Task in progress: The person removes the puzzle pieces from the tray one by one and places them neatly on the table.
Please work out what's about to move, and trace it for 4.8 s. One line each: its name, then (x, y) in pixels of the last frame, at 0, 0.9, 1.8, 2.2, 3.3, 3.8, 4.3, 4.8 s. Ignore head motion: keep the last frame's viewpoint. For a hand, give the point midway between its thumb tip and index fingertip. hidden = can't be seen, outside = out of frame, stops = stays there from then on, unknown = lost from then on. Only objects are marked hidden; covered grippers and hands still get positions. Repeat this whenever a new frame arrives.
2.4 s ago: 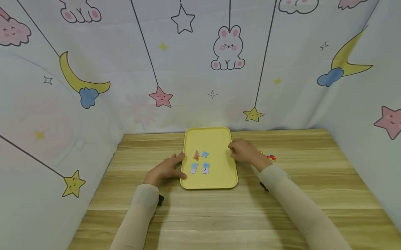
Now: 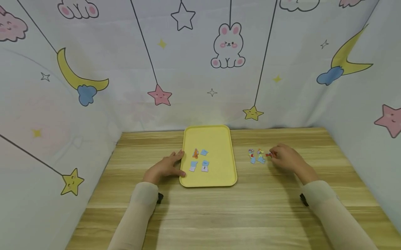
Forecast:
right hand: (266, 155) (271, 157) (256, 153) (244, 151) (220, 154) (209, 158) (202, 161) (198, 164)

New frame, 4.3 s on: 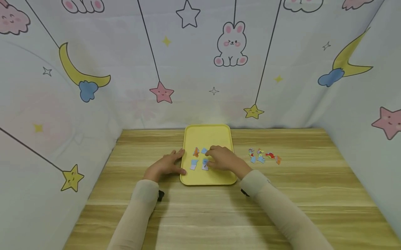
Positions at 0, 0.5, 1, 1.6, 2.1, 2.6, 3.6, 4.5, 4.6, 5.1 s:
blue and white puzzle piece with a dark mark: (205, 165) (205, 163) (205, 164) (209, 163) (213, 161) (220, 158) (237, 155) (253, 156) (254, 156) (261, 158)
right hand: (203, 160) (199, 162) (201, 166) (204, 163) (208, 161) (215, 157) (230, 154) (245, 155) (245, 155) (253, 158)

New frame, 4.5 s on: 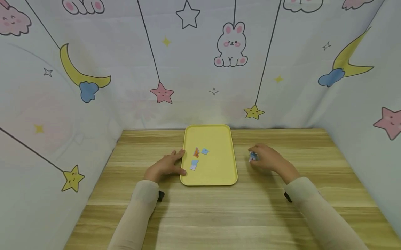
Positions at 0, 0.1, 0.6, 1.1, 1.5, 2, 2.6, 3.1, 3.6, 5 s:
blue and white puzzle piece with a dark mark: (253, 156) (254, 156) (261, 158) (266, 161) (269, 162) (270, 163) hidden hidden (270, 164) (270, 164)
right hand: (245, 156) (246, 155) (253, 158) (259, 160) (261, 161) (262, 162) (252, 159) (236, 156) (221, 154) (191, 163)

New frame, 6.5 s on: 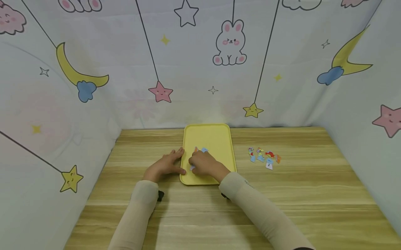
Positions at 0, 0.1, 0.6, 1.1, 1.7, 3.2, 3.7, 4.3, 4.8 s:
blue and white puzzle piece: (192, 167) (192, 167) (197, 166) (205, 163) (217, 159) (242, 160) (246, 162) (248, 165) (250, 166)
right hand: (189, 168) (190, 168) (194, 167) (201, 163) (212, 158) (236, 159) (240, 161) (242, 164) (244, 166)

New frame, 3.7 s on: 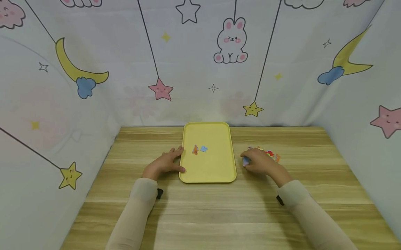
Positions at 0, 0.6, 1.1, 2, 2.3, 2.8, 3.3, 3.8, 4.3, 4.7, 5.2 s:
right hand: (240, 160) (241, 163) (244, 165) (238, 161) (231, 157) (220, 151) (212, 149) (206, 147) (200, 147) (198, 147) (199, 151)

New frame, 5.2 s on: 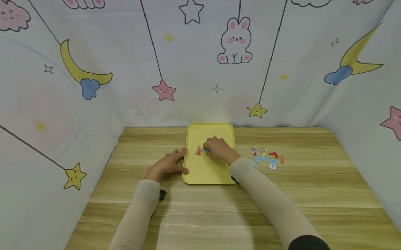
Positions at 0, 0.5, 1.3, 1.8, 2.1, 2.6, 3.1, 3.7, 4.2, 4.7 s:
small blue puzzle piece: (206, 150) (207, 151) (211, 151) (214, 150) (218, 148) (223, 147) (227, 146) (234, 147) (241, 149) (248, 150)
right hand: (202, 153) (205, 154) (209, 151) (213, 150) (215, 149) (219, 147) (223, 148) (229, 148) (234, 148) (241, 150)

